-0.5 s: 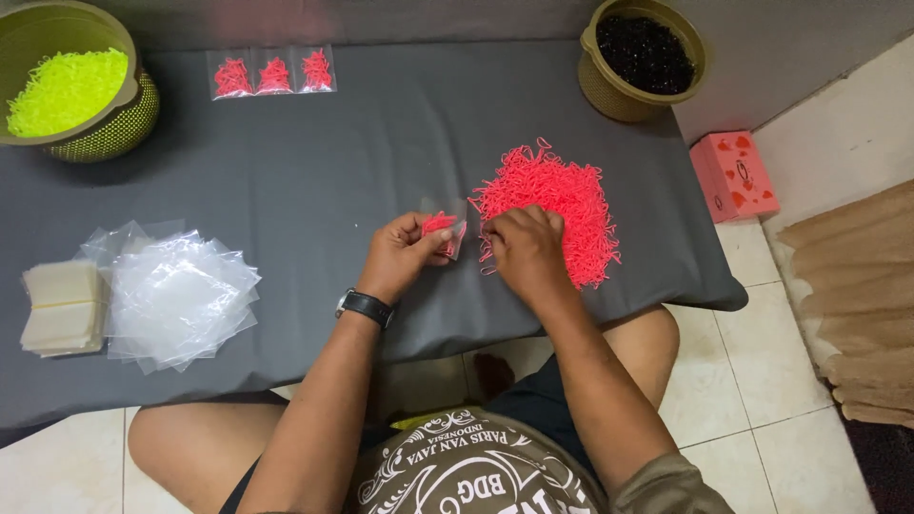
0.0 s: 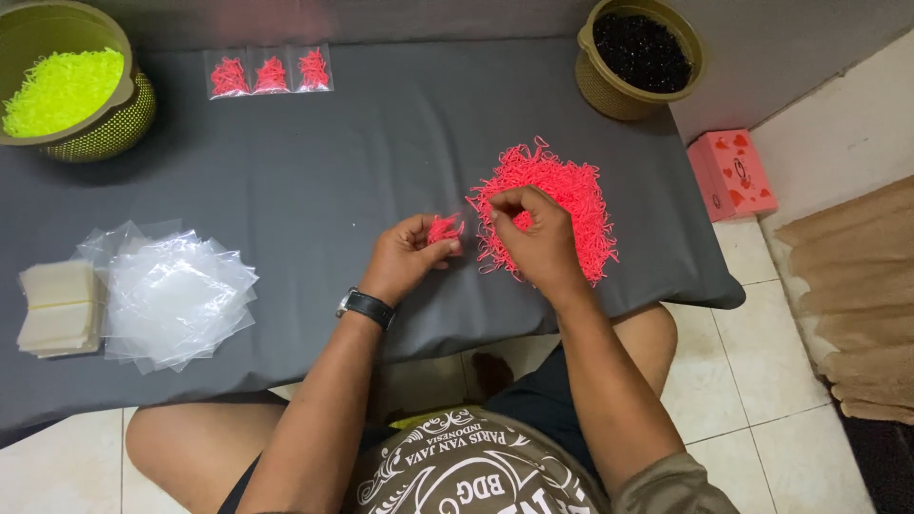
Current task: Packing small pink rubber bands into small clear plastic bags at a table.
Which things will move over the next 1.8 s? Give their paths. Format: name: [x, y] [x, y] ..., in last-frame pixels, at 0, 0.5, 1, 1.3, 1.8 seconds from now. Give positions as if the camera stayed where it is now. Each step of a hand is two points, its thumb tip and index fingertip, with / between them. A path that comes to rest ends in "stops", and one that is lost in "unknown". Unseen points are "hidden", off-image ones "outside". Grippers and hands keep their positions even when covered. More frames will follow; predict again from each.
left hand: [460, 242]/[453, 231] [459, 253]/[456, 235] [457, 245]/[451, 222] [451, 236]/[448, 216] [447, 238]/[437, 206]
right hand: [494, 218]/[488, 203] [468, 220]/[457, 210] [489, 213]/[469, 193] [468, 250]/[469, 221] [468, 235]/[467, 225]

